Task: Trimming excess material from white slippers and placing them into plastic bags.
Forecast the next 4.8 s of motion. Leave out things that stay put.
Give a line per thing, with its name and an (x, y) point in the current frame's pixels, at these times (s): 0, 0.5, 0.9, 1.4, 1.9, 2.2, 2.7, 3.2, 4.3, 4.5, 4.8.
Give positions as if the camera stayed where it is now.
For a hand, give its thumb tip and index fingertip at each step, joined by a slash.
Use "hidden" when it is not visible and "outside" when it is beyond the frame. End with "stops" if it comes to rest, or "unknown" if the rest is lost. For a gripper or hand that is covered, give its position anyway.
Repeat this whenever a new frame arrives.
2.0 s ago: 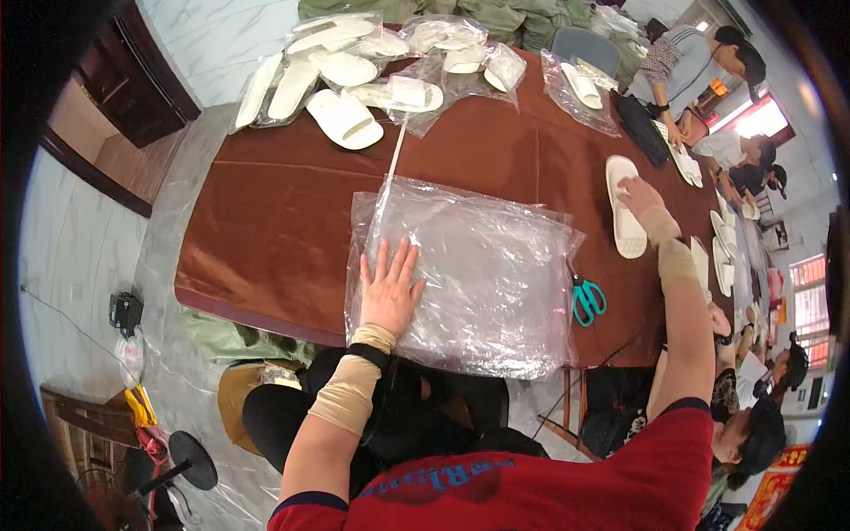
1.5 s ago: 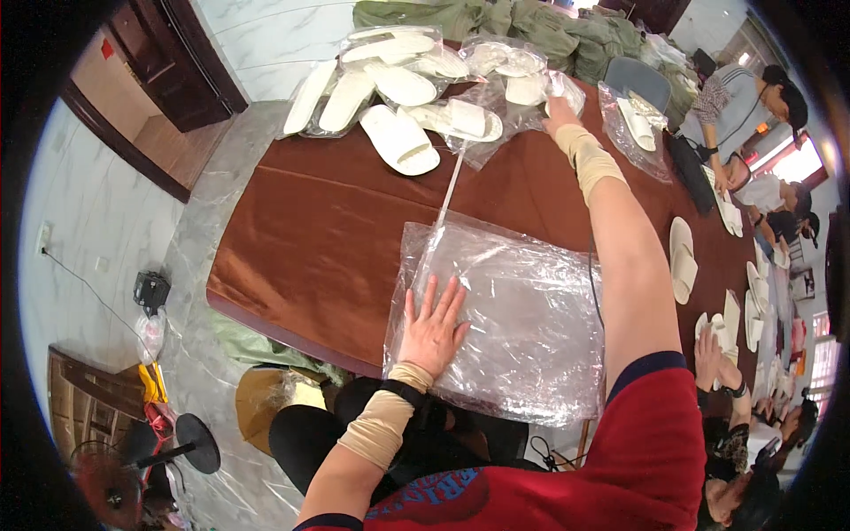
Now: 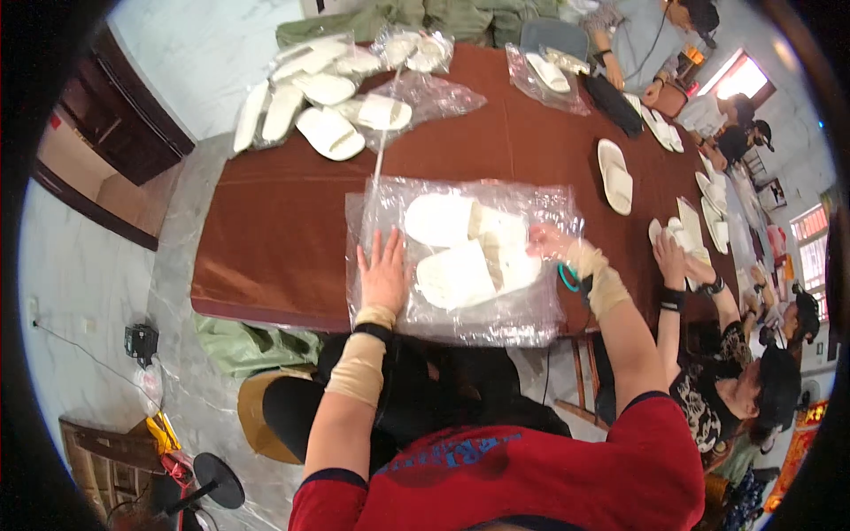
teal-handled scissors: (570, 276) (570, 276) (570, 276) (570, 276) (570, 276) (570, 276) (570, 276) (567, 266) (492, 281) (479, 271) (450, 270)
white slipper: (475, 271) (464, 273) (473, 267) (580, 264) (489, 238) (474, 269) (479, 272) (464, 274) stops
white slipper: (462, 223) (444, 218) (458, 217) (564, 218) (486, 170) (472, 220) (463, 219) stops
clear plastic bag: (475, 252) (467, 254) (470, 255) (456, 251) (455, 258) stops
left hand: (412, 264)/(400, 237) (401, 263)/(398, 236) (373, 249)/(370, 223) (404, 268)/(399, 239) (400, 268)/(394, 239) (394, 265)/(387, 236) (417, 259)/(433, 237) (409, 258)/(411, 256) (402, 246)/(399, 243) (404, 246)/(401, 241) (413, 241)/(409, 238)
right hand: (529, 251)/(529, 229) (508, 253)/(507, 227) (507, 255)/(507, 230) (612, 245)/(618, 219) (551, 235)/(564, 211) (516, 264)/(527, 246) (516, 264)/(530, 246) (573, 276)/(577, 253) (497, 291)/(501, 255) (493, 278)/(484, 240) (469, 274)/(457, 246)

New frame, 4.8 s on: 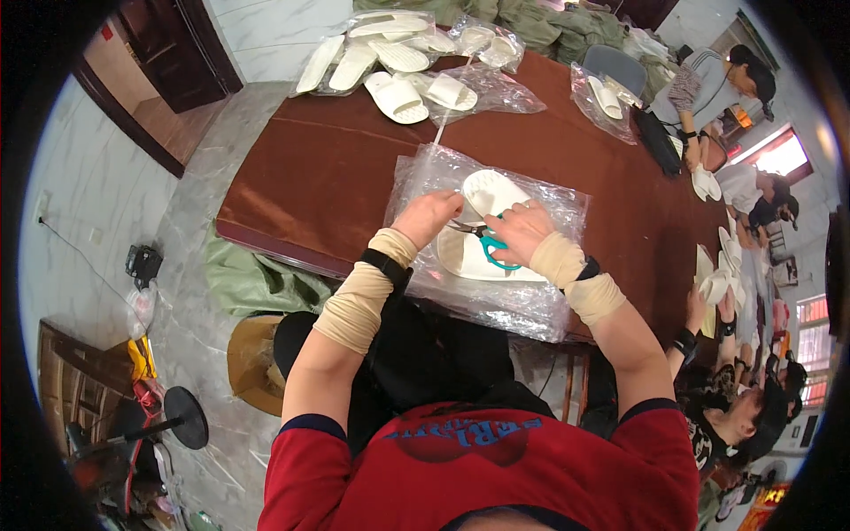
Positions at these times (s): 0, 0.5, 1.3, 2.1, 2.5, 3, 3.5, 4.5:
teal-handled scissors: (489, 243) (594, 274) (607, 287) stops
white slipper: (486, 256) (486, 256) (493, 258) (559, 233) (636, 206) (645, 252) stops
white slipper: (495, 195) (495, 195) (495, 195) (542, 189) (633, 188) (644, 212) stops
white slipper: (396, 98) (396, 98) (396, 98) (396, 98) (396, 98) (396, 98) (502, 133) (578, 185)
white slipper: (445, 90) (445, 90) (445, 90) (445, 90) (445, 90) (448, 97) (541, 98) (629, 181)
clear plastic bag: (485, 92) (485, 92) (485, 92) (485, 92) (485, 92) (495, 99) (560, 87) (604, 120)
left hand: (456, 212)/(454, 207) (252, 239)/(254, 235) (403, 239)/(411, 215) (448, 233)/(463, 204) (449, 234)/(452, 213) (452, 235)/(455, 213) (450, 230)/(453, 212) (443, 233)/(447, 212)
right hand: (501, 253)/(495, 226) (592, 280)/(601, 262) (515, 256)/(514, 252) (559, 225)/(564, 218) (561, 165)/(564, 159) (471, 126)/(469, 121) (583, 69)/(584, 69) (660, 113)/(657, 113)

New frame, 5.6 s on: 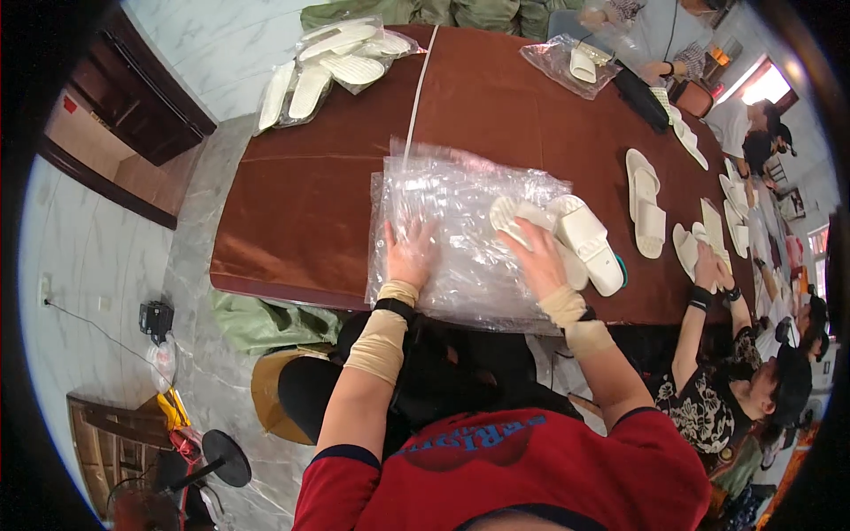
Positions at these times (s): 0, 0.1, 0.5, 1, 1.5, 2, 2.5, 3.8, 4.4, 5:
teal-handled scissors: (622, 271) (622, 271) (622, 271) (622, 271) (622, 271) (622, 271) (622, 271) (585, 257) (488, 247) (599, 264)
white slipper: (534, 236) (543, 234) (542, 244) (536, 243) (616, 246) (600, 222) (475, 249) (470, 262) stops
white slipper: (587, 242) (587, 242) (587, 242) (582, 226) (676, 193) (703, 144) (489, 200) (475, 207) stops
left hand: (434, 246)/(436, 219) (429, 250)/(431, 222) (375, 218)/(375, 199) (445, 261)/(429, 220) (450, 265)/(432, 216) (449, 260)/(438, 229) (433, 258)/(429, 227) (419, 212)/(417, 210) (394, 214)/(396, 212) (233, 402)/(235, 401)
right hand: (529, 259)/(502, 234) (536, 264)/(510, 242) (518, 275)/(498, 253) (586, 243)/(590, 242) (682, 206)/(677, 214) (722, 166)/(717, 171) (486, 229)/(488, 210) (573, 263)/(581, 235) (492, 249)/(486, 228) (561, 237)/(562, 230)

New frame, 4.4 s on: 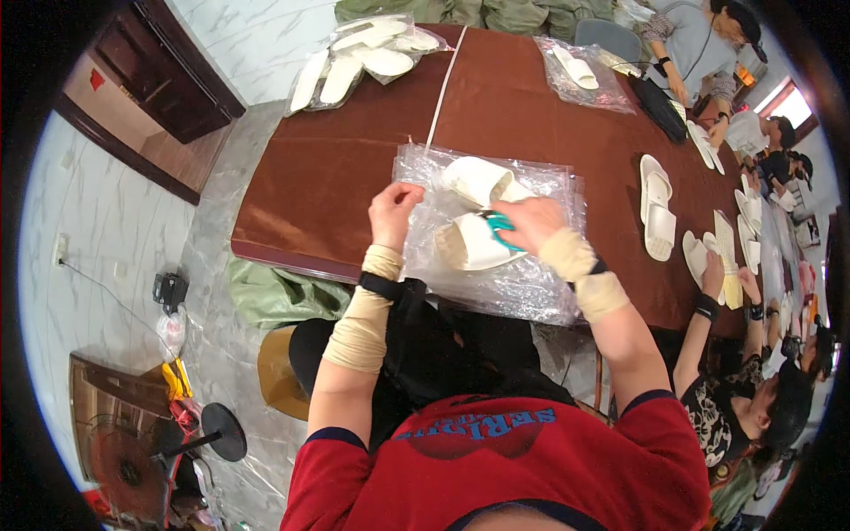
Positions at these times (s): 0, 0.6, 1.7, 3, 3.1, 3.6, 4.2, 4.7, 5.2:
teal-handled scissors: (501, 227) (602, 254) stops
white slipper: (475, 243) (475, 243) (568, 258) (619, 188) stops
left hand: (416, 193)/(418, 191) (239, 362)/(241, 361) (459, 231)/(459, 196) (430, 236)/(424, 201) (427, 231)/(419, 196) (396, 227)/(399, 215) (224, 366)/(223, 348) (402, 278)/(390, 259) (442, 260)/(432, 249)
right hand: (505, 234)/(501, 214) (572, 232)/(575, 226) (563, 255)/(564, 239) (508, 248)/(508, 224) (569, 228)/(569, 218) (607, 222)/(610, 224) (493, 252)/(485, 234) (466, 264)/(461, 231) (481, 247)/(480, 214)

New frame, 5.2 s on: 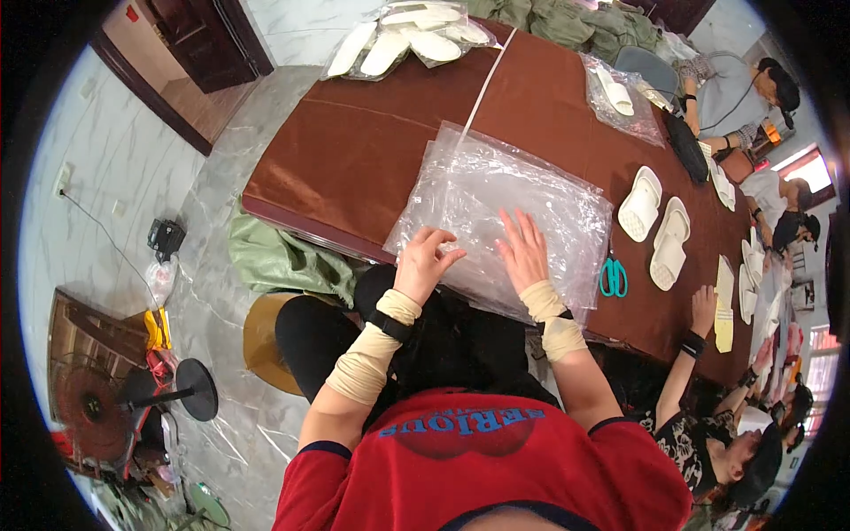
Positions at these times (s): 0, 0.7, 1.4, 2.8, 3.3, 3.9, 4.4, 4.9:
white slipper: (432, 45) (432, 45) (432, 45) (432, 45) (494, 60) (468, 236) (460, 242) (478, 254)
white slipper: hidden hidden hidden (459, 33) (494, 51) (506, 162) (438, 176) (472, 185)
clear plastic bag: hidden hidden hidden (445, 43) (499, 63) (490, 208) (463, 210) (499, 231)
left hand: (460, 252)/(451, 239) (421, 241)/(417, 238) (442, 244)/(446, 223) (444, 233)/(441, 198) (445, 237)/(443, 202) (444, 224)/(446, 196) (434, 231)/(437, 203) (424, 229)/(428, 207)
right hand: (498, 245)/(503, 213) (511, 250)/(519, 220) (484, 225)/(469, 198) (448, 58)/(450, 66) (537, 66)/(538, 61) (506, 184)/(508, 177) (523, 202)/(527, 204) (592, 259)/(592, 254)

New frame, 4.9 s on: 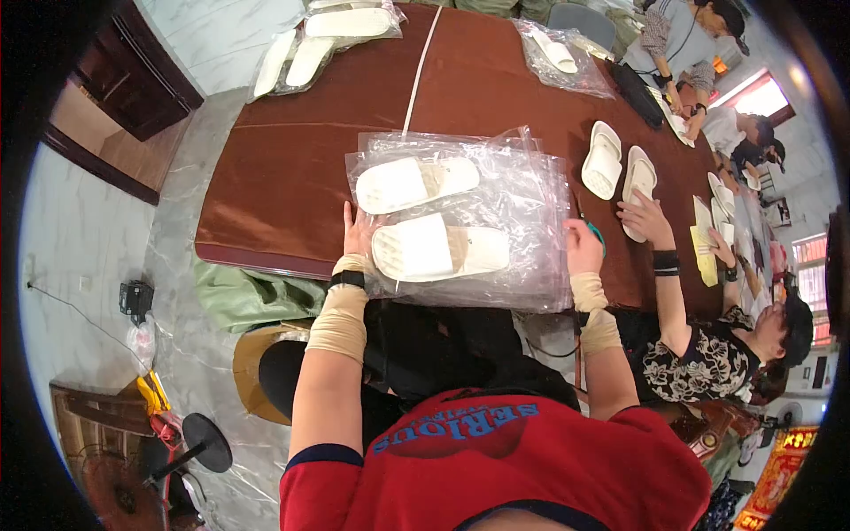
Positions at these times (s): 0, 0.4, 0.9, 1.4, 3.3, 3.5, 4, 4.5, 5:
white slipper: (440, 250) (440, 250) (440, 250) (440, 246) (480, 238) (523, 238) (498, 193) (446, 231) (462, 237)
white slipper: (417, 183) (417, 183) (417, 183) (426, 184) (479, 187) (526, 191) (534, 122) (469, 185) (488, 185)
left hand: (380, 234)/(379, 210) (386, 235)/(383, 210) (386, 231)/(382, 203) (386, 236)/(381, 209) (412, 211)/(401, 181) (404, 214)/(393, 185) (408, 210)/(399, 181) (377, 204)/(376, 183) (475, 229)/(480, 215)
right hand: (559, 225)/(558, 220) (504, 196)/(513, 197) (557, 203)/(549, 206) (500, 225)/(483, 209) (507, 222)/(495, 204) (530, 226)/(517, 217) (548, 195)/(541, 175) (469, 213)/(465, 209) (506, 225)/(501, 216)

